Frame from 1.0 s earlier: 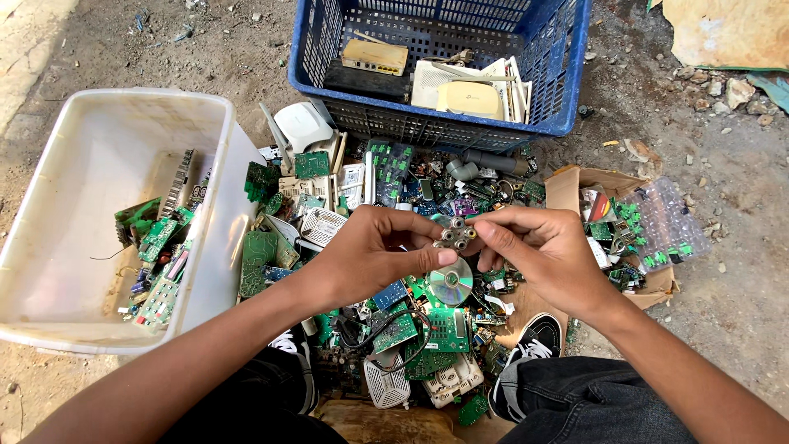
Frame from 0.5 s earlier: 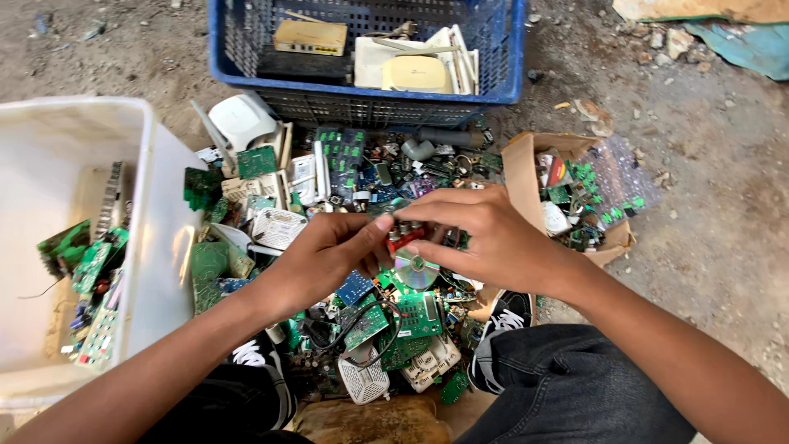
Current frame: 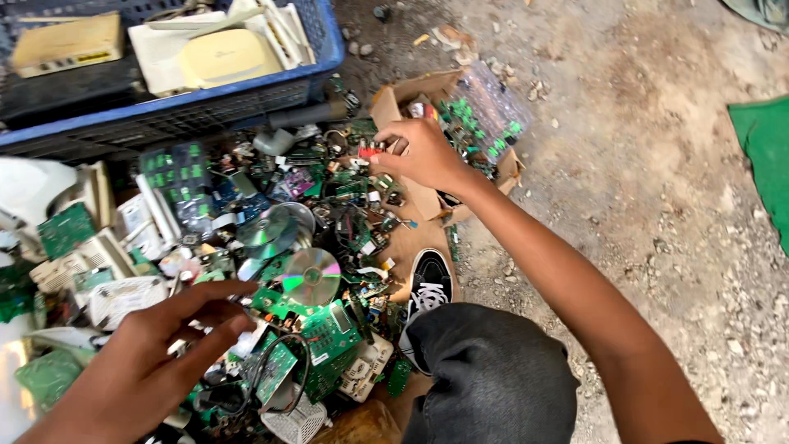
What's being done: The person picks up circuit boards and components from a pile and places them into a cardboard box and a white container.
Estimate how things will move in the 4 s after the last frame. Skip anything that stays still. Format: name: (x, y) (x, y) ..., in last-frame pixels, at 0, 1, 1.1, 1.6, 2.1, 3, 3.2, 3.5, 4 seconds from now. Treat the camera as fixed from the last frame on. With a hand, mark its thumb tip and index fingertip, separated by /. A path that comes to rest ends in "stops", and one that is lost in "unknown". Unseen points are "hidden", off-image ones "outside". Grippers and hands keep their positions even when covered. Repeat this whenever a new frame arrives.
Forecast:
small red connector block with metal sockets: (371, 150) (437, 150) (436, 148) hidden hidden (448, 149) stops
left hand: (242, 322)/(259, 293) (254, 324)/(267, 307) (256, 320)/(269, 300) (230, 307)/(243, 280) (112, 399)/(145, 367) (98, 363)/(119, 341) (111, 357)/(131, 338) (125, 351)/(143, 336) (170, 321)/(185, 315)
right hand: (370, 158)/(373, 142) (444, 173)/(440, 145) (451, 177)/(442, 143) (396, 122)/(401, 140) (260, 214)/(259, 207) (227, 279)/(232, 281) (227, 280)/(231, 282) (228, 286)/(236, 286) (275, 198)/(270, 198)

